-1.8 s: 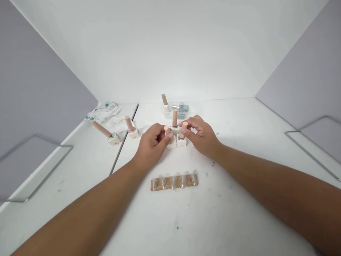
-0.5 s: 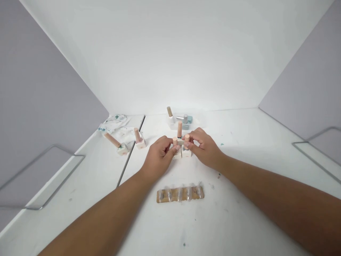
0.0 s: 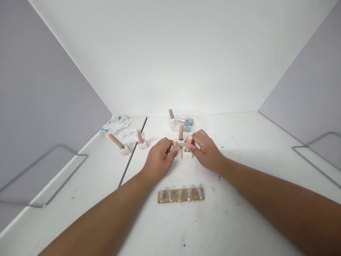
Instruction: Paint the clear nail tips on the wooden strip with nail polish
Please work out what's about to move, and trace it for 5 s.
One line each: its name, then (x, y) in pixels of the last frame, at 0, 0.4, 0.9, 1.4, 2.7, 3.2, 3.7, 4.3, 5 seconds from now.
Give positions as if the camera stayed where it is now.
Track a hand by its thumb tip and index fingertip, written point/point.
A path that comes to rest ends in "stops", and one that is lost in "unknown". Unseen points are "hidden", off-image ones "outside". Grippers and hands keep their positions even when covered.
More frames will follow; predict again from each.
peach brush cap of brownish polish: (175, 144) (173, 143) (172, 143) (172, 143) (158, 144) (168, 175) (170, 180) (168, 177) (155, 146)
peach brush cap of blue-gray polish: (189, 142) (190, 141) (190, 141) (191, 140) (202, 135) (192, 170) (187, 178) (188, 175) (202, 140)
left hand: (176, 146)/(173, 153) (174, 145)/(170, 152) (174, 145)/(170, 151) (174, 144)/(172, 150) (157, 143)/(159, 145) (170, 176)/(170, 174) (171, 182)/(171, 183) (171, 179)/(169, 180) (155, 143)/(154, 150)
right hand: (188, 143)/(190, 150) (190, 142)/(192, 149) (189, 141)/(191, 148) (189, 142)/(191, 148) (201, 133)/(198, 138) (190, 169)/(190, 169) (188, 179)/(186, 178) (188, 174)/(186, 175) (200, 139)/(201, 141)

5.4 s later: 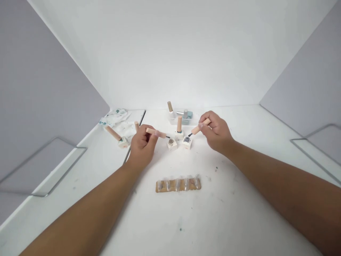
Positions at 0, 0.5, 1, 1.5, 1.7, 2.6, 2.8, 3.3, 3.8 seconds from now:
peach brush cap of brownish polish: (157, 133) (160, 136) (164, 136) (167, 137) (168, 136) stops
peach brush cap of blue-gray polish: (201, 127) (197, 129) (195, 130) (190, 132) stops
right hand: (200, 125)/(201, 126) (197, 128)/(198, 130) (194, 129)/(196, 132) (187, 132)/(190, 133) (185, 134)/(189, 137) (186, 134)/(188, 139) (187, 134)/(188, 139) (187, 135)/(189, 139) (188, 136)/(192, 140)

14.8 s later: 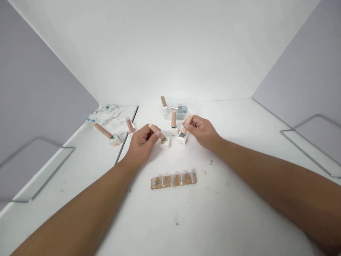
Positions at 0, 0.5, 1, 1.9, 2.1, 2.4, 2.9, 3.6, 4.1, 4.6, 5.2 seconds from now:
left hand: (161, 131)/(162, 138) (157, 130)/(159, 136) (155, 129)/(157, 136) (165, 134)/(164, 140) (164, 133)/(163, 139) (164, 135)/(163, 139) (165, 136)/(163, 141) (165, 137)/(159, 143) (165, 135)/(156, 142) (165, 135)/(157, 142) (168, 142)/(160, 137)
right hand: (185, 125)/(185, 129) (186, 122)/(188, 128) (187, 120)/(188, 126) (182, 132)/(184, 134) (183, 130)/(184, 134) (182, 131)/(184, 134) (182, 131)/(184, 135) (182, 131)/(185, 135) (182, 131)/(187, 136) (182, 131)/(185, 136) (182, 134)/(186, 135)

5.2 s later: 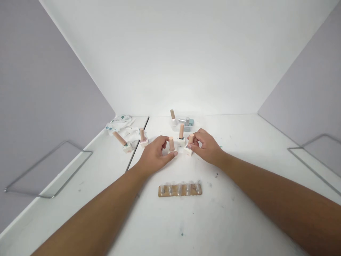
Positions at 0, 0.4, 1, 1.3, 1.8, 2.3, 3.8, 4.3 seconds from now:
white square polish bottle with brownish neck: (173, 153) (172, 152) (169, 146) (169, 143) (170, 139) stops
peach brush cap of brownish polish: (172, 144) (172, 144) (168, 137) (168, 133) (169, 130) stops
white square polish bottle with blue-gray neck: (189, 151) (190, 149) (192, 147) (193, 145) (191, 144) (191, 143) (185, 154) (183, 161)
peach brush cap of blue-gray polish: (191, 141) (190, 141) (192, 139) (193, 137) (192, 136) (192, 135) (185, 145) (183, 152)
green-stained polish bottle with peach cap: (181, 136) (181, 136) (181, 136) (181, 136) (181, 136) (181, 136) (167, 155) (165, 159)
left hand: (175, 152)/(168, 147) (173, 156)/(168, 149) (170, 150)/(165, 147) (168, 146)/(165, 143) (165, 146)/(161, 147) (174, 152)/(174, 144) (168, 165)/(163, 164) (166, 169)/(162, 167)
right hand: (189, 145)/(193, 147) (187, 156)/(192, 148) (192, 151)/(194, 148) (194, 147)/(195, 145) (193, 149)/(195, 144) (192, 148)/(195, 145) (187, 161)/(193, 157) (185, 168)/(190, 164)

